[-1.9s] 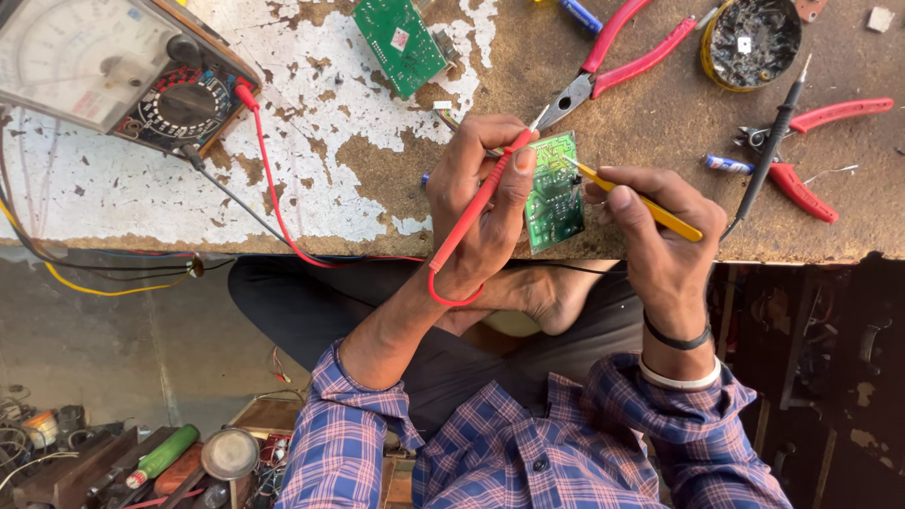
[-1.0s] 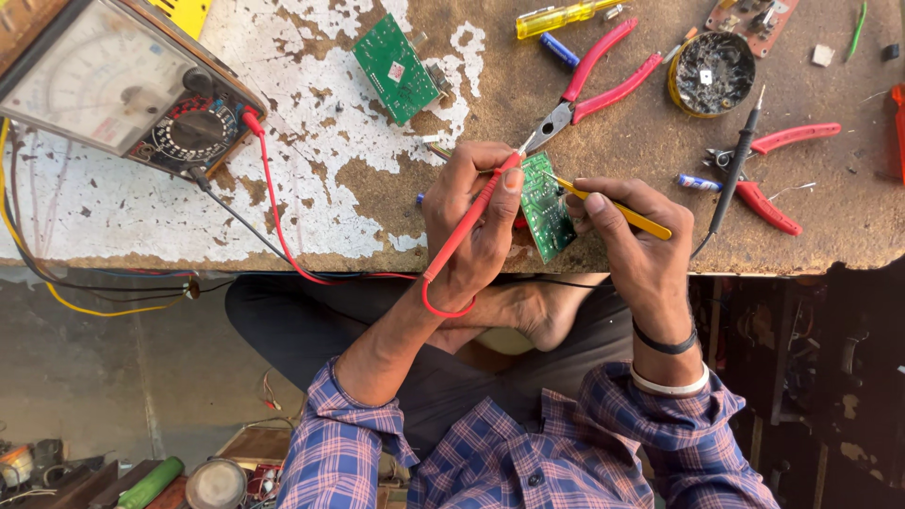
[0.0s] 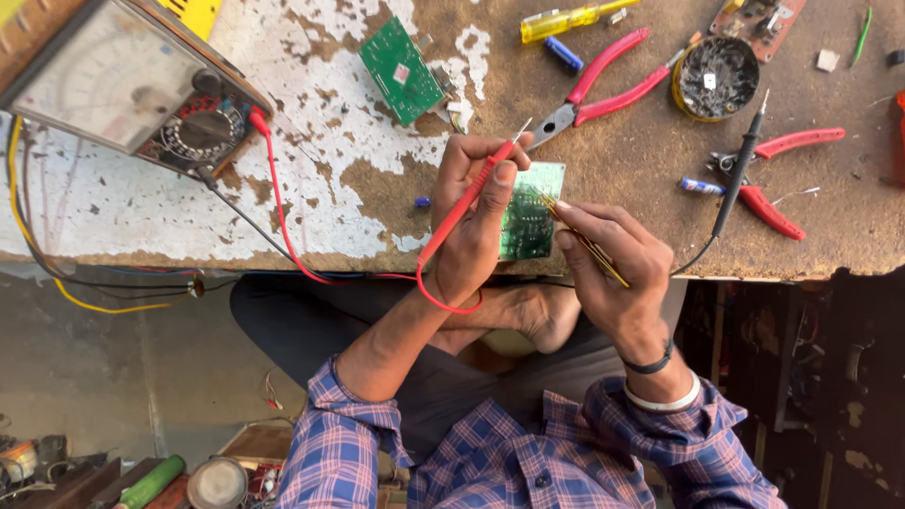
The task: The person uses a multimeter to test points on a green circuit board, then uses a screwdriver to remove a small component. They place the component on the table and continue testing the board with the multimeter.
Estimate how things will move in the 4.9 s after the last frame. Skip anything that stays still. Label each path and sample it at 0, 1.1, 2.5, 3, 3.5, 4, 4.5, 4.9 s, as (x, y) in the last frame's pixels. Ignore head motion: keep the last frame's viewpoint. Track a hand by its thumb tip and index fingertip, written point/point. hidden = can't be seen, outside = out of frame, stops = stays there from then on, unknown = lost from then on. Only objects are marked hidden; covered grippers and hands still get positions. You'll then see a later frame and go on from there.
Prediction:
red multimeter probe: (468, 199) (373, 154) stops
green circuit board with solder traces: (530, 211) (548, 215) (513, 175) (518, 173) (537, 170) (540, 185) (533, 182) (529, 180)
yellow tweezers: (588, 243) (627, 241) (566, 204) (564, 203) (589, 208) (590, 211) (582, 218) (569, 243)
left hand: (509, 165)/(511, 152) (393, 154)/(361, 84) (531, 179)/(517, 141) (534, 182)/(525, 143) (534, 182)/(538, 151) (540, 188)/(546, 168) (538, 192)/(542, 168) (534, 189)/(535, 162)
right hand: (563, 229)/(568, 203) (601, 232)/(610, 204) (572, 220)/(579, 209) (576, 220)/(583, 205) (598, 218)/(599, 203) (605, 219)/(607, 211) (594, 228)/(596, 219) (561, 245)/(577, 234)

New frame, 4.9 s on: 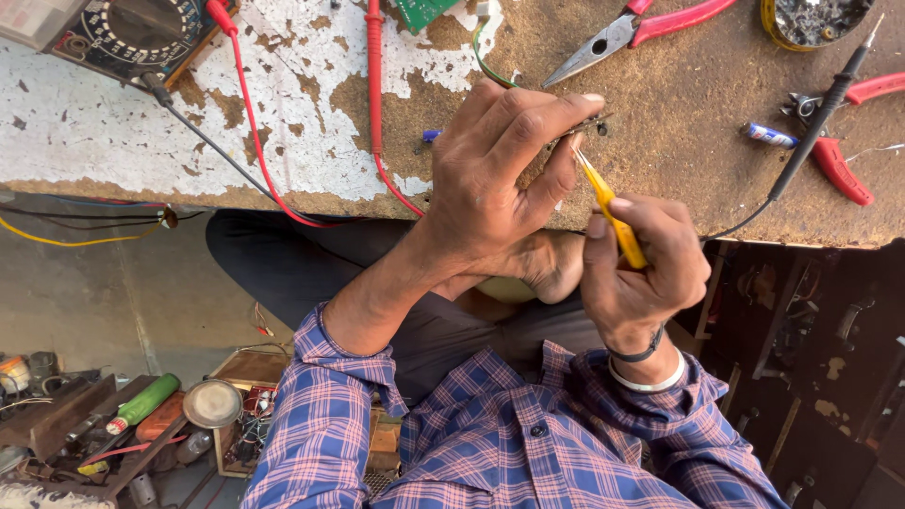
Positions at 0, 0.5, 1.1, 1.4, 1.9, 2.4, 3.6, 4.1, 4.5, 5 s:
green circuit board with solder traces: (577, 127) (577, 127) (574, 113) (573, 108) (582, 118) (590, 128) (592, 124) (595, 125) (595, 121) hidden
yellow tweezers: (611, 208) (616, 187) (598, 172) (601, 172) (621, 184) (642, 168) (607, 176) (604, 176) (603, 180) (601, 159)
left hand: (580, 138)/(592, 104) (583, 139)/(591, 102) (574, 125)/(580, 86) (573, 122)/(580, 82) (575, 130)/(583, 95) (583, 143)/(597, 108) (585, 135)/(597, 101) (587, 135)/(599, 99) (582, 134)/(594, 98) (575, 132)/(588, 95)
right hand: (598, 209)/(623, 198) (602, 193)/(624, 173) (581, 179)/(598, 163) (589, 187)/(601, 161) (613, 194)/(621, 166) (639, 163)/(649, 149) (618, 183)/(610, 154) (618, 189)/(609, 140) (613, 184)/(599, 146) (614, 171)/(599, 143)

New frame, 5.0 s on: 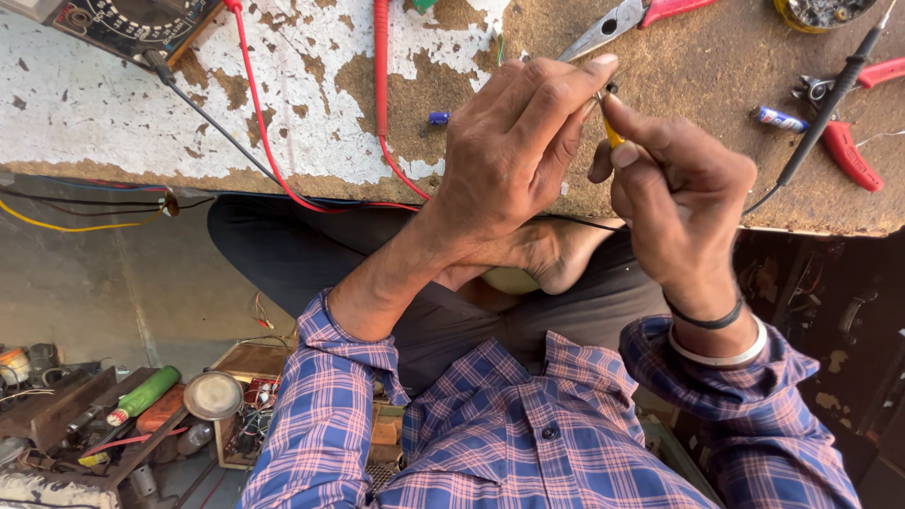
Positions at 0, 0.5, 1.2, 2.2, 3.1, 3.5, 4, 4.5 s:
yellow tweezers: (615, 137) (627, 154) (631, 124) (626, 144) (640, 151) (644, 144) (645, 166) (648, 163)
left hand: (590, 106)/(606, 64) (592, 109)/(609, 70) (585, 98)/(600, 47) (596, 106)/(600, 87) (586, 115)/(608, 82) (583, 111)/(614, 74) (578, 120)/(633, 88) (598, 177)/(624, 99)
right hand: (628, 150)/(613, 121) (638, 145)/(614, 111) (651, 143)/(606, 101) (610, 149)/(621, 124) (620, 130)/(652, 123) (629, 150)/(654, 136) (677, 154)/(629, 125) (633, 156)/(664, 157)

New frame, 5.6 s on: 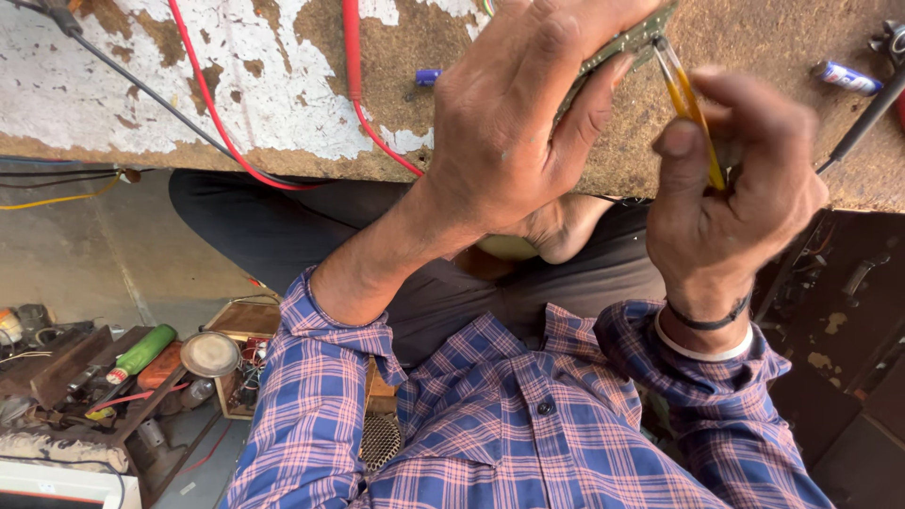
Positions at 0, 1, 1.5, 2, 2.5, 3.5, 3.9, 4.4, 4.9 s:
green circuit board with solder traces: (611, 54) (620, 34) (615, 29) hidden hidden hidden (632, 71) (707, 54) (711, 57)
yellow tweezers: (689, 107) (680, 104) (656, 74) (670, 75) (672, 48) (699, 118) (693, 135) (692, 155) (693, 156)
left hand: (608, 68)/(644, 11) (607, 63)/outside (625, 47)/outside (615, 49)/(645, 4) (632, 51)/(652, 8) (642, 88)/(680, 35) (632, 76)/(680, 15) (638, 118)/(696, 46) (645, 112)/(710, 41)
right hand: (674, 122)/(720, 85) (641, 99)/(671, 77) (658, 98)/(666, 68) (680, 99)/(693, 69) (712, 74)/(676, 60) (712, 135)/(692, 126) (692, 157)/(723, 131) (721, 181)/(684, 169) (721, 144)/(674, 132)

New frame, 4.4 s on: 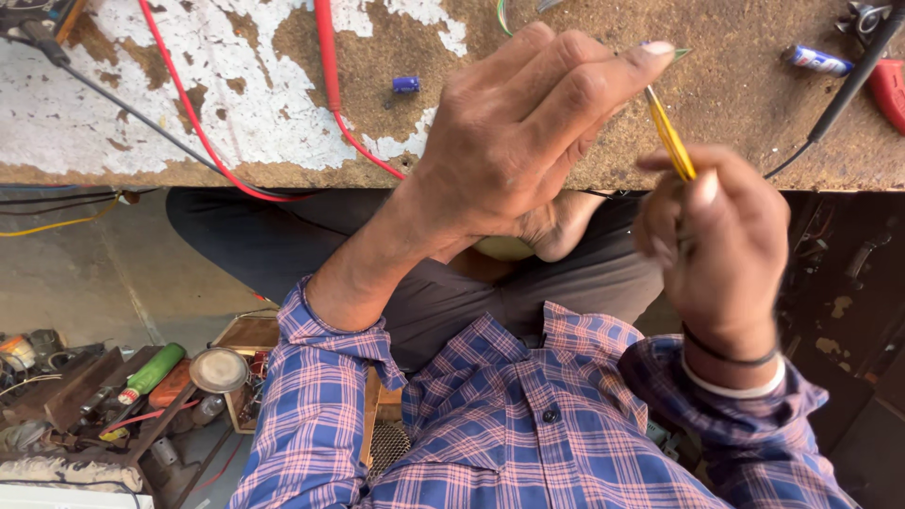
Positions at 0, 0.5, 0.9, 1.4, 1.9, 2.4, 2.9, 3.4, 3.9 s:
green circuit board with solder traces: (676, 55) (676, 59) (653, 56) (658, 86) (638, 66) (628, 68) (580, 96) (568, 79) hidden
yellow tweezers: (676, 150) (673, 151) (659, 144) (636, 142) (641, 163) (633, 134) (615, 142) (617, 130) (574, 141)
left hand: (616, 119)/(662, 50) (623, 114)/(675, 45) (640, 114)/(678, 51) (642, 135)/(683, 67) (669, 157)/(735, 83) (688, 119)/(748, 77) (696, 105)/(743, 65) (677, 96)/(712, 54) (607, 114)/(652, 74)
right hand: (705, 175)/(670, 164) (701, 139)/(657, 129) (690, 152)/(653, 137) (685, 154)/(661, 137) (673, 169)/(683, 132) (696, 174)/(711, 138) (700, 186)/(728, 156) (701, 176)/(738, 136) (644, 164)/(624, 165)

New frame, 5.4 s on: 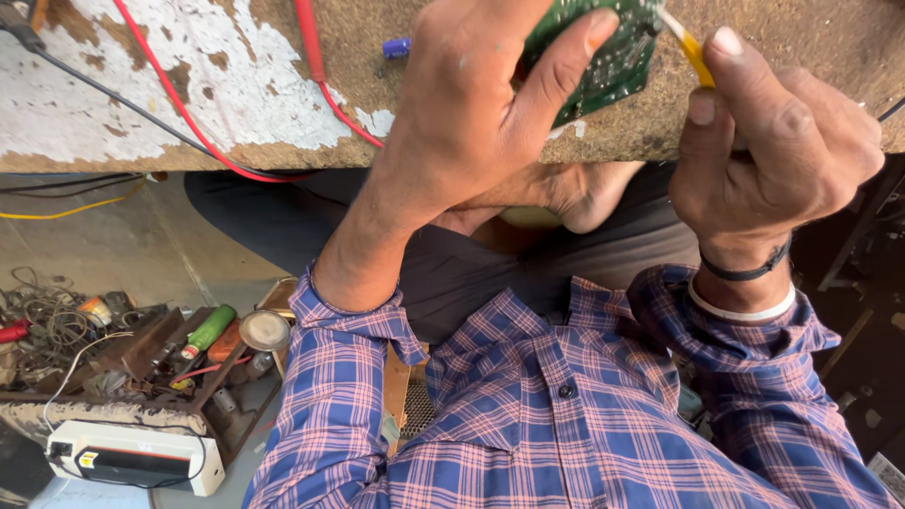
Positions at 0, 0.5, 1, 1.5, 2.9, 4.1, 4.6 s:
green circuit board with solder traces: (594, 57) (596, 43) (602, 3) (592, 15) stops
yellow tweezers: (697, 59) (811, 30) outside stops
left hand: (600, 35)/outside (604, 11)/outside outside (543, 243)/(536, 214) (596, 207)/(655, 183) (590, 201)/(653, 182) (591, 209)/(656, 182)
right hand: (699, 90)/(719, 40) (756, 35)/outside (791, 65)/(818, 35) (648, 203)/(654, 208) (879, 212)/(848, 210) outside outside

